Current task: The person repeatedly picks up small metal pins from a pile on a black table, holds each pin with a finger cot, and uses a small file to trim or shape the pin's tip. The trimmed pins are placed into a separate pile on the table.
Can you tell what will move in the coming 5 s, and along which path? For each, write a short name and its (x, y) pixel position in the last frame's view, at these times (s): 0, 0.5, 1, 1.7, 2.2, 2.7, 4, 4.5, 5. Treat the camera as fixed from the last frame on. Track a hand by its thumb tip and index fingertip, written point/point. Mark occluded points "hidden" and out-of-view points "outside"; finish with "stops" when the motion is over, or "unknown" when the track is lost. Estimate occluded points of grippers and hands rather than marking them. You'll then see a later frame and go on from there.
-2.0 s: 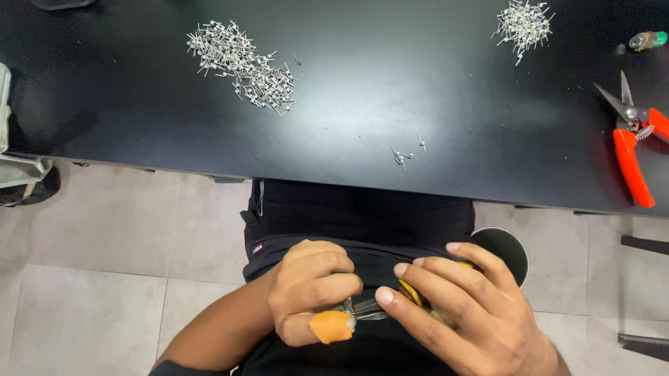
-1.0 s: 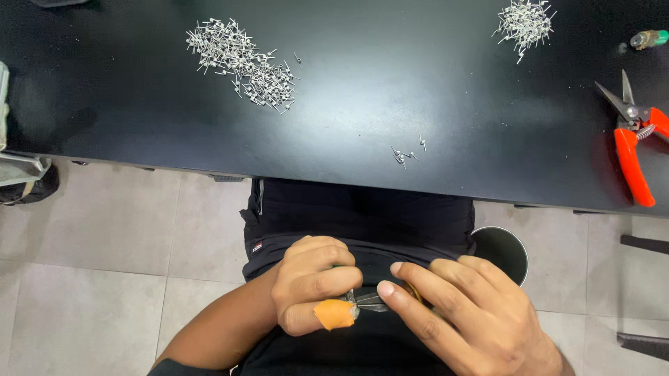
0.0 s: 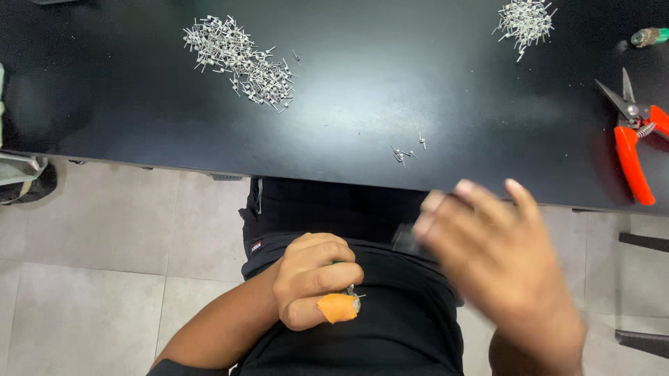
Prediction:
pliers with yellow padded handle: (429, 242) (529, 133) (529, 133) (529, 133) (529, 133) (529, 133) (517, 149) (484, 165) (476, 158)
red-handled snips: (639, 127) (639, 127) (470, 255) (404, 243) (649, 164) (645, 124) stops
green-handled pin holder tool: (350, 287) (353, 232) (377, 249) (373, 249) (284, 164) (208, 92) (353, 233) stops
left hand: (349, 293)/(341, 299) (356, 190)/(362, 180) (379, 209)/(384, 200) (382, 213)/(384, 209) (319, 182)/(329, 151) (223, 83)/(225, 43) (377, 234)/(394, 211) (381, 236)/(399, 213) (363, 239)/(392, 215)
right hand: (440, 244)/(420, 229) (603, 140)/outside (463, 289)/(476, 217) (405, 269)/(414, 210) (627, 188)/outside (569, 130)/(586, 78) (473, 160)/(500, 127) (438, 180)/(458, 146) (433, 175)/(452, 139)

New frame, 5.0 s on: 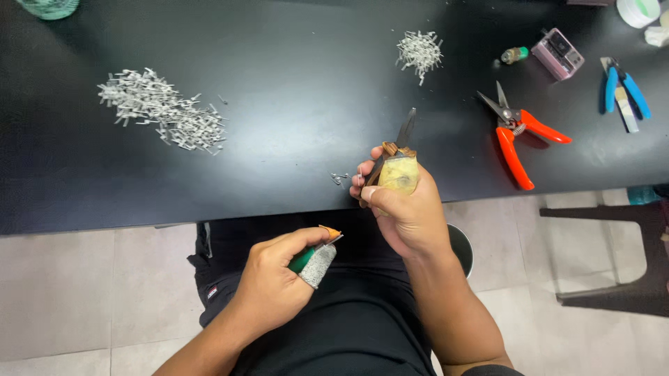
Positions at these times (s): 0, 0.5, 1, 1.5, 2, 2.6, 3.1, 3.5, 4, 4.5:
pliers with yellow padded handle: (397, 170) (368, 160) (365, 162) (407, 171) (404, 240) (367, 280) (365, 278) (365, 278) (362, 280) (359, 278)
green-handled pin holder tool: (301, 260) (284, 262) (303, 269) (307, 271) (301, 266) (294, 260) (298, 262) (295, 261) (291, 260) (292, 254)
small metal pin: hidden hidden hidden (364, 180) (362, 251) (327, 231) (332, 235) (333, 228) (331, 235) (327, 231)
left hand: (313, 262)/(335, 234) (301, 262)/(318, 238) (315, 273)/(335, 244) (326, 267)/(333, 243) (328, 263)/(350, 254) (327, 251)/(331, 227) (329, 255)/(334, 230) (311, 237)/(321, 224) (326, 254)/(333, 232) (312, 253)/(331, 229)
right hand: (364, 191)/(375, 157) (357, 176)/(354, 157) (351, 166)/(355, 154) (370, 177)/(408, 177) (366, 251)/(381, 230) (349, 288)/(347, 243) (348, 285)/(347, 242) (349, 285)/(347, 241) (348, 283)/(345, 244) (345, 287)/(342, 244)

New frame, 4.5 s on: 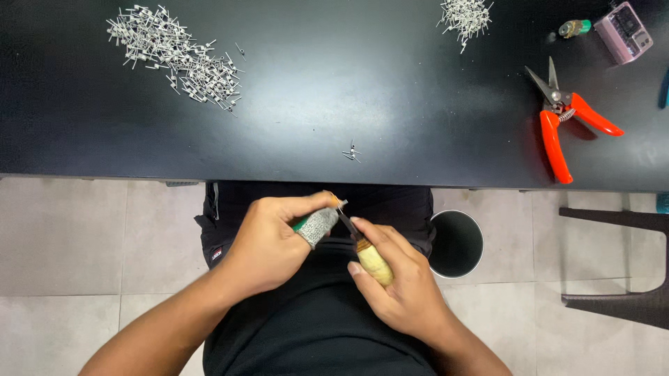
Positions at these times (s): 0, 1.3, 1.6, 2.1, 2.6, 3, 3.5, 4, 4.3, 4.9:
pliers with yellow padded handle: (370, 257) (403, 164) (371, 153) (443, 124) (433, 219) (425, 221) (381, 247) (373, 254) stops
green-handled pin holder tool: (301, 225) (170, 111) (168, 115) (297, 216) (299, 218) (301, 219) (302, 221) (306, 225) (307, 223) hidden
small metal pin: hidden hidden hidden hidden (384, 220) (363, 208) (340, 196) (341, 203) stops
left hand: (322, 226)/(345, 203) (173, 113)/(196, 52) (193, 99)/(199, 78) (320, 204)/(329, 184) (353, 226)/(371, 220) (340, 233)/(380, 214) (331, 216)/(342, 191) (334, 222)/(344, 197) (332, 220)/(342, 195) (300, 215)/(335, 201)
right hand: (354, 264)/(355, 220) (386, 172)/(389, 157) (357, 157)/(358, 145) (396, 130)/(422, 109) (389, 220)/(407, 202) (383, 221)/(401, 205) (362, 258)/(366, 204) (354, 260)/(357, 218) stops

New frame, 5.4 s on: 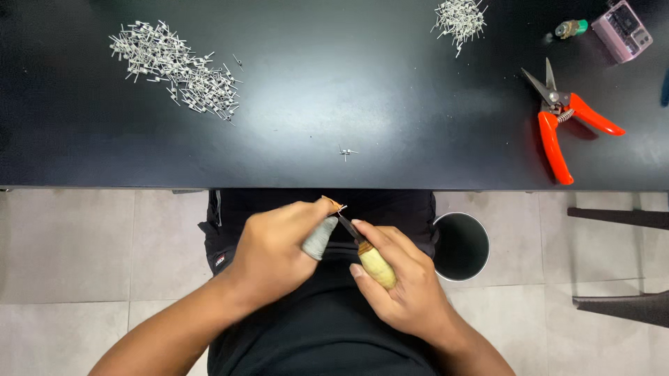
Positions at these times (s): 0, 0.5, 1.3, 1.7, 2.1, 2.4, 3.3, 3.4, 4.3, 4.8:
pliers with yellow padded handle: (373, 261) (372, 261) (378, 259) (375, 259) (368, 260) (365, 256) (379, 292) (377, 290) (364, 147) (407, 111)
green-handled pin holder tool: hidden (300, 227) (304, 237) (305, 241) hidden hidden (312, 305) (310, 302) (172, 118) (206, 140)
small metal pin: (341, 209) (340, 208) (339, 210) (332, 217) hidden hidden (328, 316) (327, 313) hidden hidden
left hand: (320, 227)/(337, 204) (318, 230)/(342, 206) (322, 224)/(334, 218) (331, 231)/(322, 207) (330, 224)/(331, 221) (321, 224)/(320, 217) (310, 313)/(308, 319) (304, 318)/(306, 315) (186, 107)/(169, 55) (227, 126)/(224, 93)
right hand: (356, 266)/(357, 223) (355, 267)/(356, 224) (360, 266)/(358, 221) (360, 264)/(355, 225) (355, 264)/(348, 225) (365, 249)/(353, 220) (377, 292)/(352, 292) (378, 296)/(351, 290) (355, 151)/(352, 137) (373, 119)/(384, 102)

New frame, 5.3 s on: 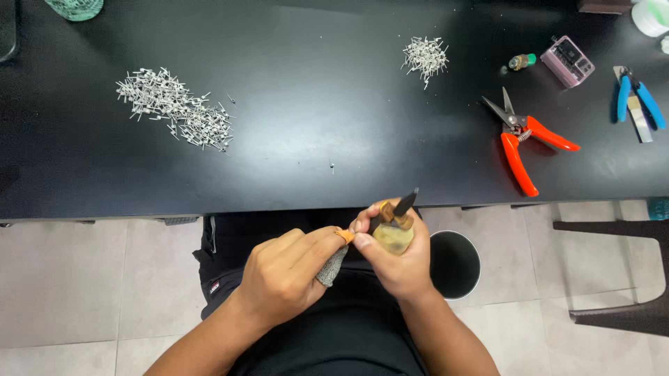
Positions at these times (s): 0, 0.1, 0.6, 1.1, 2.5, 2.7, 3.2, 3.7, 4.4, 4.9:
pliers with yellow padded handle: (394, 230) (390, 237) (358, 272) (356, 270) (358, 274) (357, 273) (366, 270) (362, 274) (350, 272) (371, 292)
green-handled pin holder tool: (246, 209) (254, 215) (288, 246) (291, 246) (287, 243) (292, 249) (290, 252) (289, 254) (288, 256) (295, 281)
left hand: (327, 244)/(343, 236) (318, 260)/(347, 233) (320, 239)/(324, 215) (317, 237)/(324, 217) (305, 244)/(324, 221) (304, 253)/(329, 226) (314, 242)/(313, 220) (312, 249)/(316, 235) (314, 239)/(311, 231) (305, 322)/(295, 315)
right hand: (358, 234)/(371, 219) (354, 238)/(367, 222) (336, 279)/(339, 235) (340, 275)/(340, 234) (341, 283)/(339, 241) (340, 281)/(339, 238) (347, 279)/(344, 236) (345, 281)/(338, 241) (345, 268)/(337, 235) (375, 297)/(353, 292)

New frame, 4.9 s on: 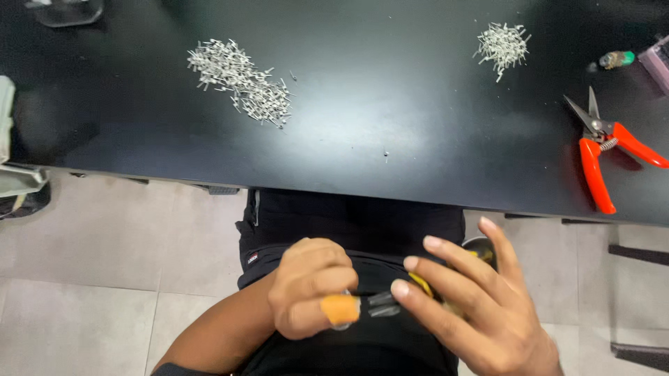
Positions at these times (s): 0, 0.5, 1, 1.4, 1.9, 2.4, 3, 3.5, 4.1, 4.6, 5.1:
pliers with yellow padded handle: (420, 290) (414, 301) (419, 293) (418, 260) (402, 146) (467, 195) (458, 240) (412, 267) (406, 265) (402, 267) (401, 272)
green-handled pin holder tool: (339, 267) (349, 305) (349, 299) (285, 205) (228, 122) hidden hidden (338, 232) (339, 233) hidden hidden
small metal pin: (386, 155) (386, 155) (386, 155) (386, 155) hidden hidden hidden (374, 211) (376, 214) (378, 208) (375, 219)
left hand: (350, 310)/(340, 301) (347, 316)/(342, 316) (348, 307)/(347, 306) (322, 271)/(310, 281) (249, 105)/(240, 80) (354, 224)/(361, 207) (368, 251)/(407, 233) (371, 227)/(377, 205) (373, 232)/(382, 210) (364, 212)/(370, 206) (363, 233)/(376, 214)
right hand: (424, 296)/(402, 287) (413, 305)/(385, 300) (420, 301)/(396, 288) (425, 257)/(405, 248) (392, 154)/(398, 142) (420, 201)/(445, 173) (416, 239)/(436, 222) (388, 269)/(396, 224) (385, 266)/(391, 225) stops

